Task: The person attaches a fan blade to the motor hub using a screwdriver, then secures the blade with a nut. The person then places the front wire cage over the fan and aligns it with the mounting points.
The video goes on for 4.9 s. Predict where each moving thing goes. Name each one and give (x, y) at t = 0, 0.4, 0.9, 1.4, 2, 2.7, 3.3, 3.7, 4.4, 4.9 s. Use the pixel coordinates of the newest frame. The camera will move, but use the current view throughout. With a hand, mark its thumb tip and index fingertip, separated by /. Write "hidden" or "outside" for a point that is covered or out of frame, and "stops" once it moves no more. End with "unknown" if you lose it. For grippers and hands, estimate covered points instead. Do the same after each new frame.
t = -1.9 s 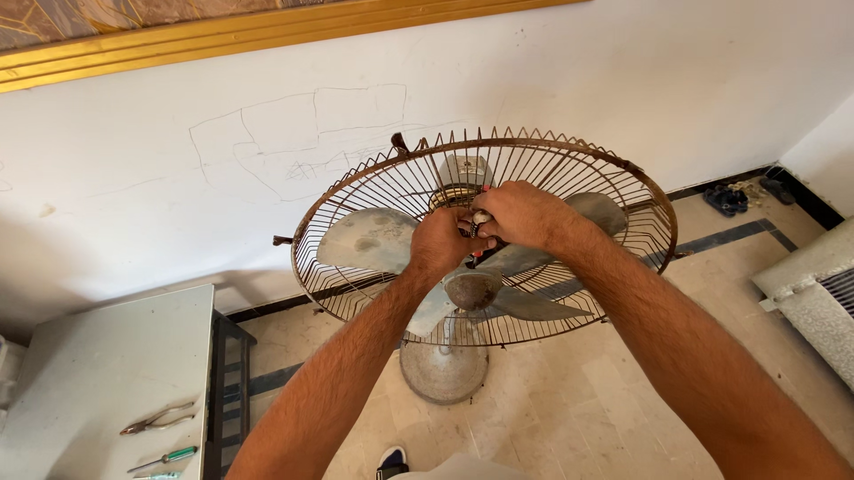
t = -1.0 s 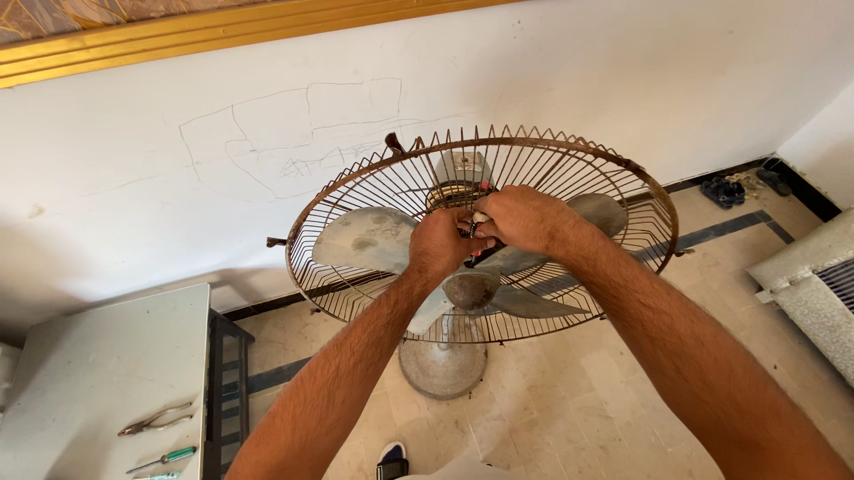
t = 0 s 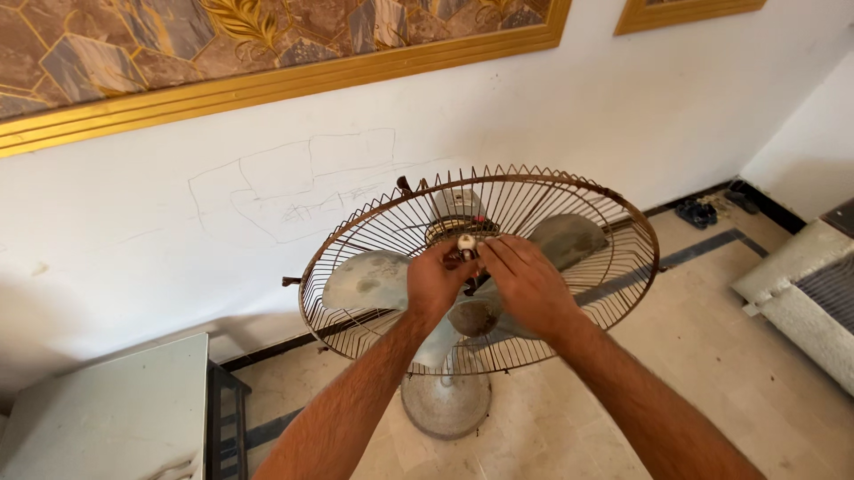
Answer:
red, white and black handled screwdriver: (467, 248) (446, 244) (468, 319) (463, 347) (443, 347) (446, 342) (450, 344) (458, 350) (411, 475) outside
grey metal four-blade fan propeller: (471, 311) (475, 306) (471, 310) (472, 308) (473, 306) (472, 310) (465, 300) (467, 304) (480, 295) (480, 295)
left hand: (479, 263)/(470, 244) (463, 258)/(445, 236) (475, 315)/(448, 292) (470, 343)/(439, 324) (452, 342)/(419, 323) (458, 341)/(421, 321) (461, 342)/(426, 324) (470, 347)/(432, 327) (437, 475)/(380, 446) outside
right hand: (503, 274)/(484, 244) (532, 284)/(508, 249) (566, 324)/(549, 282) (550, 354)/(542, 308) (541, 323)/(530, 273) (507, 310)/(494, 263) (537, 364)/(530, 306) (526, 367)/(520, 299) outside/(394, 449) outside

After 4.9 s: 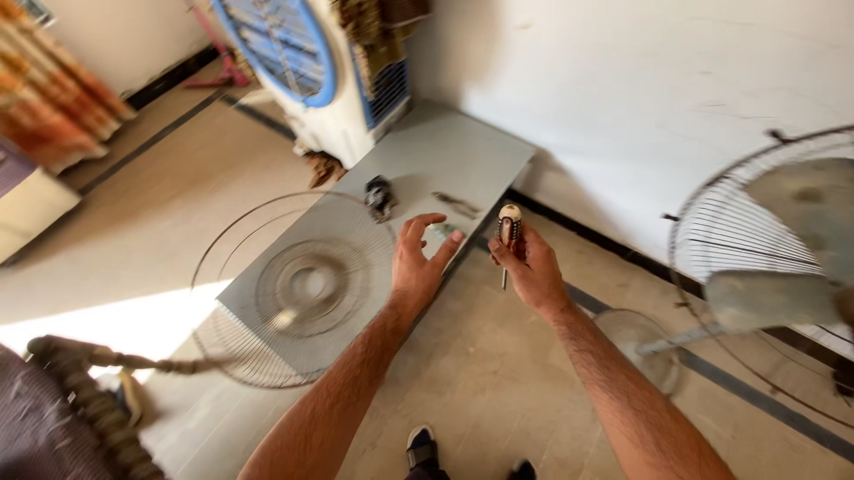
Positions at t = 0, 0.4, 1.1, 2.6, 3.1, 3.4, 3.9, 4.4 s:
red, white and black handled screwdriver: (508, 232) (448, 224) stops
round wire front fan cage: (310, 284) (310, 284) (310, 284) (310, 284) (310, 284) (310, 284) (328, 285) (295, 268)
left hand: (459, 235)/(442, 219) (347, 250)/(335, 248) (417, 232)/(409, 232) (394, 259)/(379, 254) (354, 331)/(341, 323) (352, 371)/(340, 358) (339, 395)/(337, 387) (288, 355)/(283, 348)
right hand: (493, 242)/(501, 243) (441, 234)/(450, 226) (463, 247)/(468, 243) (422, 257)/(425, 244) (383, 317)/(384, 307) (375, 354)/(376, 346) (376, 380)/(374, 372) (336, 343)/(333, 332)

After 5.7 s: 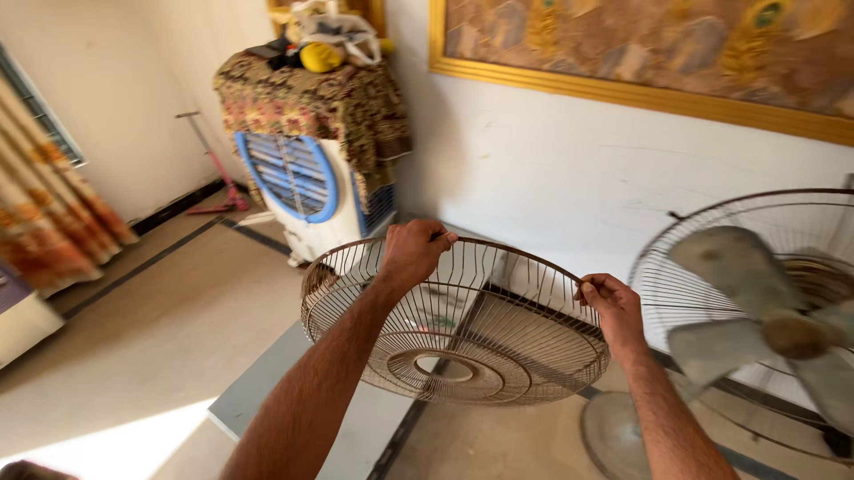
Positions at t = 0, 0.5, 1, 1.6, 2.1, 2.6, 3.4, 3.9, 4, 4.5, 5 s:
round wire front fan cage: (447, 349) (581, 362) (688, 358) (766, 346) (792, 359) (798, 370) (760, 332) (758, 324) (756, 329) (762, 333) (765, 325)
left hand: (456, 237)/(441, 253) (670, 249)/(639, 262) (716, 196)/(697, 201) (830, 185)/(797, 204) outside (853, 203)/(821, 219) outside/(845, 211) outside outside/(845, 195) (816, 169)/(777, 191) outside/(831, 202)
right hand: (585, 285)/(579, 283) (712, 269)/(709, 287) outside outside outside outside outside outside outside outside outside

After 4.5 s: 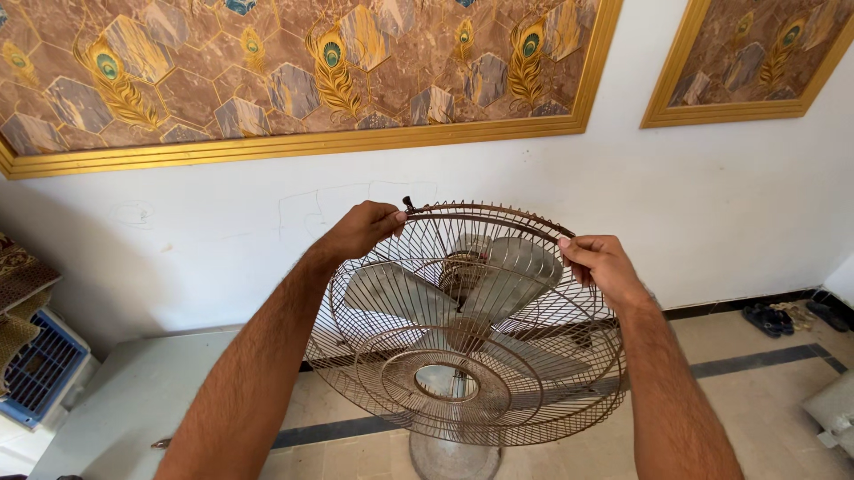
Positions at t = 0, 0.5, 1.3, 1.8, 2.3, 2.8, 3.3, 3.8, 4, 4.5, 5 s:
round wire front fan cage: (450, 365) (447, 359) (458, 362) (471, 361) (464, 374) (468, 367) (471, 371) (467, 370) (469, 368) (473, 371) (476, 376)
left hand: (406, 213)/(394, 238) (445, 212)/(433, 235) (427, 214)/(424, 226) (448, 215)/(434, 239) (490, 221)/(478, 229) (494, 218)/(480, 227) (495, 217)/(482, 223) (493, 221)/(480, 232) (492, 219)/(480, 226) (490, 216)/(478, 227) (491, 219)/(475, 238)
right hand: (563, 239)/(565, 264) (569, 246)/(562, 263) (543, 241)/(548, 262) (592, 245)/(591, 264) (614, 270)/(614, 274) (563, 304)/(600, 276) (622, 271)/(634, 266) (576, 238)/(584, 237) (574, 226)/(595, 253) (576, 260)/(591, 246) (563, 296)/(579, 292)

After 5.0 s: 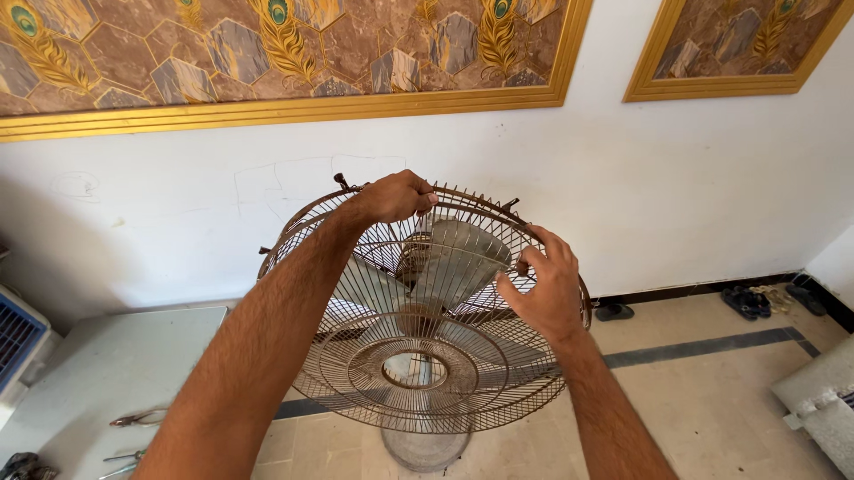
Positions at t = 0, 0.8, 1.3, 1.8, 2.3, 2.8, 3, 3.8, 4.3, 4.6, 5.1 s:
round wire front fan cage: (415, 357) (411, 365) (403, 350) (392, 344) (411, 349) (416, 340) stops
left hand: (436, 196)/(422, 216) (435, 251)/(453, 206) (445, 242)/(467, 188) (438, 234)/(463, 184) (444, 233)/(464, 183) (442, 237)/(466, 185) (447, 237)/(469, 184) (448, 241)/(470, 188) (446, 244)/(470, 189) (448, 242)/(473, 192) (442, 247)/(469, 194)
right hand: (505, 276)/(522, 272) (499, 261)/(509, 264) (499, 260)/(510, 263) (539, 233)/(540, 228) (518, 204)/(518, 206) (518, 223)/(512, 214) (517, 220)/(512, 212) (506, 204)/(510, 223) (512, 222)/(510, 225) stops

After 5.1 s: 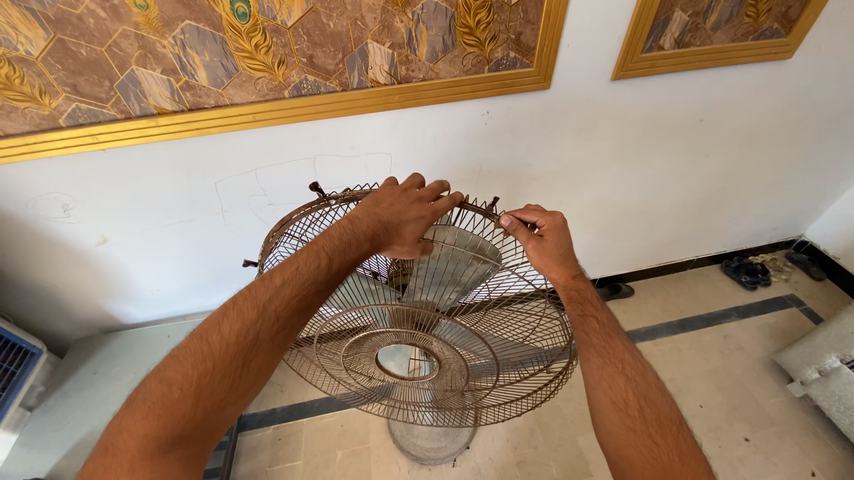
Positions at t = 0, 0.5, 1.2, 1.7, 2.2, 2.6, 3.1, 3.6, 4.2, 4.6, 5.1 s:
round wire front fan cage: (408, 347) (406, 343) (397, 336) (399, 336) (394, 336) (390, 333) (385, 331) (385, 331) (383, 330) (378, 357) (378, 344)
left hand: (430, 251)/(456, 195) (428, 254)/(441, 194) (428, 252)/(439, 193) (429, 250)/(441, 189) (468, 281)/(466, 199) (466, 279)/(460, 200) (464, 278)/(456, 200) (460, 277)/(456, 197) (429, 286)/(453, 202) (430, 249)/(433, 203) (429, 245)/(430, 214)
right hand: (501, 221)/(500, 225) (500, 221)/(501, 222) (503, 222)/(503, 222) (504, 222)/(503, 222) (501, 223)/(501, 223) (496, 235)/(503, 217) (465, 292)/(498, 220) (467, 302)/(499, 217) (464, 300)/(504, 214) (462, 280)/(491, 239) (460, 282)/(503, 234)

